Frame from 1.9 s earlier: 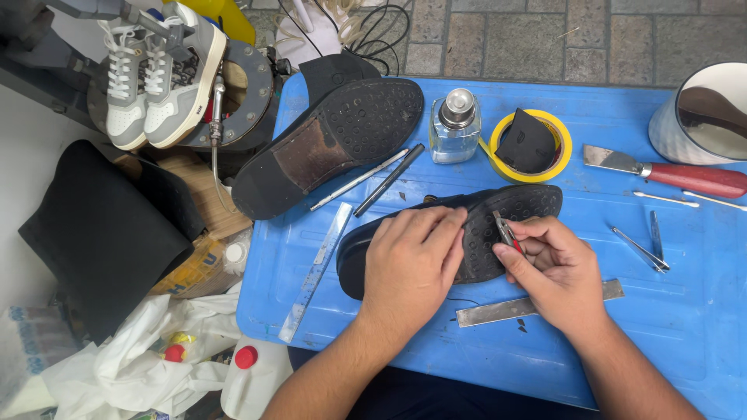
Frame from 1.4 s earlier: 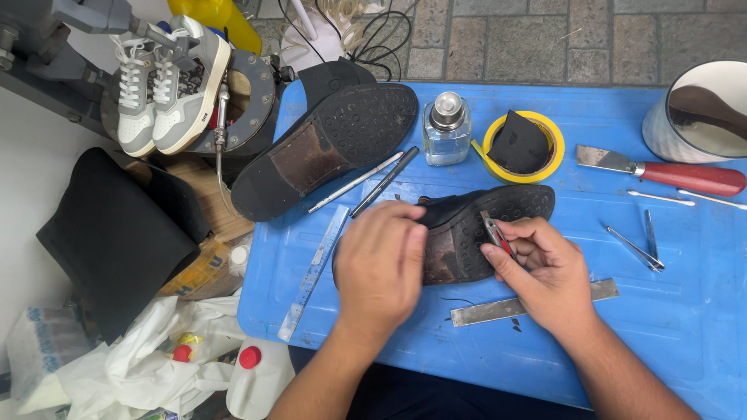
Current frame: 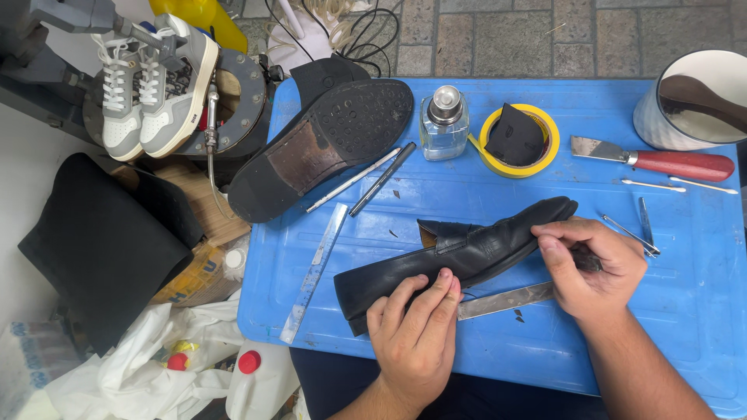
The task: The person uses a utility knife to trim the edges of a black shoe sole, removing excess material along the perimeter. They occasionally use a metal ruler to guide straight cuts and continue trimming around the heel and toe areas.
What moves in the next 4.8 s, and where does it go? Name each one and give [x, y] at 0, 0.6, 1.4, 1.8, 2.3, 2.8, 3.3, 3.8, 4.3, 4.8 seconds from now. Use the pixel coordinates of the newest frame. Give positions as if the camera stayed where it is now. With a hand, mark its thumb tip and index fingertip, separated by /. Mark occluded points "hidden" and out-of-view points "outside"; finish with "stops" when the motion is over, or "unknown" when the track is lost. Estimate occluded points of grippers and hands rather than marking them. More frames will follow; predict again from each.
black leather loafer: [453, 259] [446, 239] [439, 225] [438, 225] [433, 232] [434, 221] [427, 228] [427, 228] [427, 228] [435, 229]
red and grey utility knife: [582, 259] [577, 231] [520, 247] [533, 243] [522, 242] [510, 255] [493, 238] [494, 237] [513, 225] [538, 223]
long shiny metal ruler: [314, 274] [314, 274] [314, 274] [314, 274] [314, 274] [314, 274] [309, 263] [278, 295] [435, 260] [427, 246]
left hand: [457, 295]/[454, 278] [446, 292]/[434, 222] [440, 283]/[432, 191] [435, 284]/[432, 191] [427, 283]/[436, 195] [434, 275]/[430, 188] [315, 266]/[297, 249] [292, 308]/[269, 286] [435, 273]/[434, 249] [408, 278]/[438, 246]
right hand: [546, 234]/[547, 228] [538, 222]/[545, 196] [509, 245]/[508, 212] [527, 226]/[531, 214] [524, 229]/[518, 214] [501, 241]/[499, 218] [492, 242]/[492, 215] [513, 225]/[492, 208] [514, 229]/[515, 180] [499, 230]/[502, 218]

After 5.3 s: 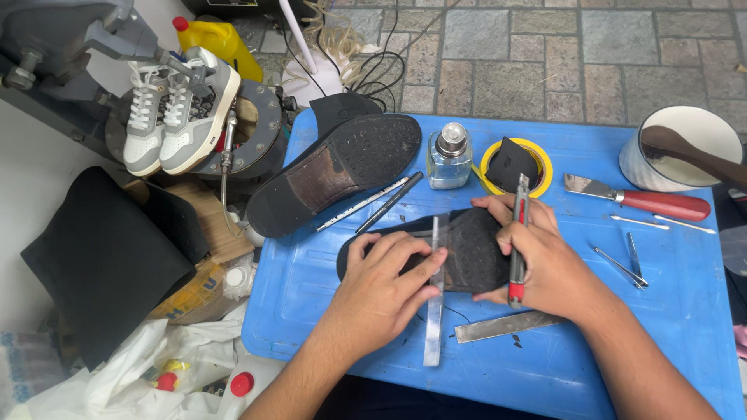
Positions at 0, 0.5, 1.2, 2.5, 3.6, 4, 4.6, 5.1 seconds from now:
red and grey utility knife: [518, 241] [522, 247] [523, 245] [523, 245] [522, 245] [523, 246] [523, 247] [547, 250]
long shiny metal ruler: [435, 291] [451, 282] [460, 279] stops
left hand: [434, 294]/[443, 253] [454, 298]/[452, 245] [454, 297]/[455, 245] stops
right hand: [477, 303]/[509, 248] [476, 306]/[513, 253] [479, 304]/[515, 251] [480, 303]/[516, 251] [481, 304]/[516, 255] [482, 305]/[517, 256] [482, 306]/[513, 256] [501, 305]/[520, 251]

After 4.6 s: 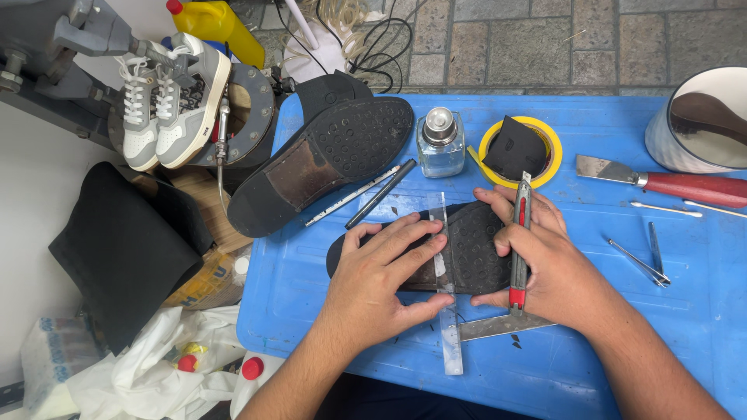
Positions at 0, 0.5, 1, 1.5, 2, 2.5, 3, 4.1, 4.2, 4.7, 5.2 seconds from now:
red and grey utility knife: [521, 244] [542, 252] [530, 283] [505, 293] [515, 295] [544, 311] [508, 338] [475, 325] [474, 327] [470, 330] [472, 334]
right hand: [476, 309]/[508, 255] [491, 313]/[512, 253] [485, 274]/[489, 266] [458, 298]/[474, 285] [464, 304]/[476, 275] [514, 298]/[523, 266] [467, 294]/[485, 282] [445, 286]/[460, 274] [442, 286]/[459, 276] [441, 290]/[458, 282] [444, 295]/[460, 285]

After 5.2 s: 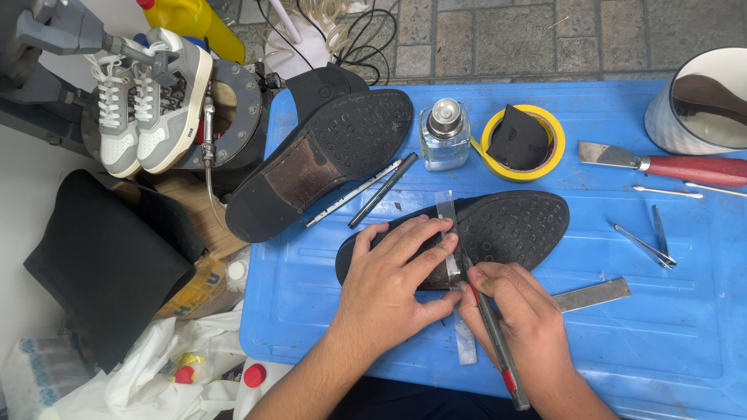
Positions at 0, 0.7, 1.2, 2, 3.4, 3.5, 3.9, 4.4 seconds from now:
red and grey utility knife: [493, 329] [495, 345] [495, 348] [513, 349] [497, 347] [497, 348] [497, 352] [498, 355]
right hand: [461, 292]/[478, 281] [465, 306]/[478, 291] [465, 310]/[479, 300] [476, 309]/[494, 293] [465, 309]/[480, 300] [465, 311]/[480, 300] [465, 316]/[480, 304] [468, 317]/[484, 312]

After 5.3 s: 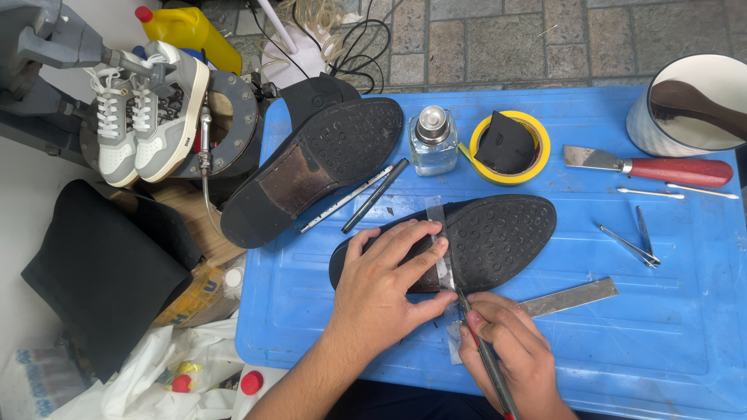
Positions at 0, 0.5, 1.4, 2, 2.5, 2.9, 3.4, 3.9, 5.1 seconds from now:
red and grey utility knife: [489, 362] [494, 370] [497, 333] [491, 347] [492, 355] [490, 360] [491, 361] [540, 362] [518, 276]
long shiny metal ruler: [446, 280] [447, 280] [448, 281] [447, 279] [446, 280] [446, 279] [446, 280] [424, 274] [296, 261]
left hand: [450, 302]/[444, 247] [452, 302]/[444, 245] [450, 304]/[445, 247] [451, 302]/[445, 247] [453, 301]/[445, 248] [452, 301]/[444, 248] [453, 303]/[446, 246] [429, 298]/[436, 255] [429, 301]/[428, 215]
right hand: [458, 328]/[471, 320] [463, 341]/[472, 335] [459, 295]/[476, 288] [459, 310]/[475, 301] [460, 317]/[473, 305] [464, 324]/[472, 309] [464, 330]/[475, 321] [500, 325]/[503, 308] [506, 266]/[504, 227]

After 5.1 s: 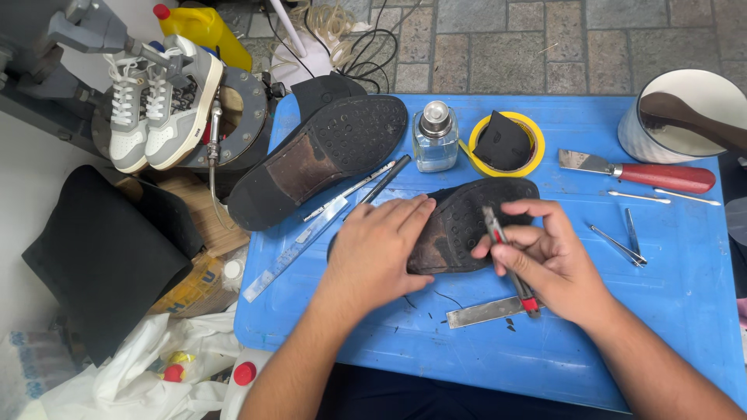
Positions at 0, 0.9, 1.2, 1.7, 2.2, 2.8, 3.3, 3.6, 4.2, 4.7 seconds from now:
red and grey utility knife: [512, 262] [506, 292] [503, 293] [501, 293] [504, 294] [506, 297] [508, 301] [509, 304] [502, 293] [500, 291]
right hand: [501, 253]/[502, 216] [480, 281]/[477, 267] [477, 282]/[474, 268] [474, 281]/[473, 271] [474, 282]/[476, 277] [475, 287]/[474, 280] [476, 294]/[475, 286] [475, 299]/[476, 290] [474, 281]/[476, 271] [471, 279]/[476, 271]

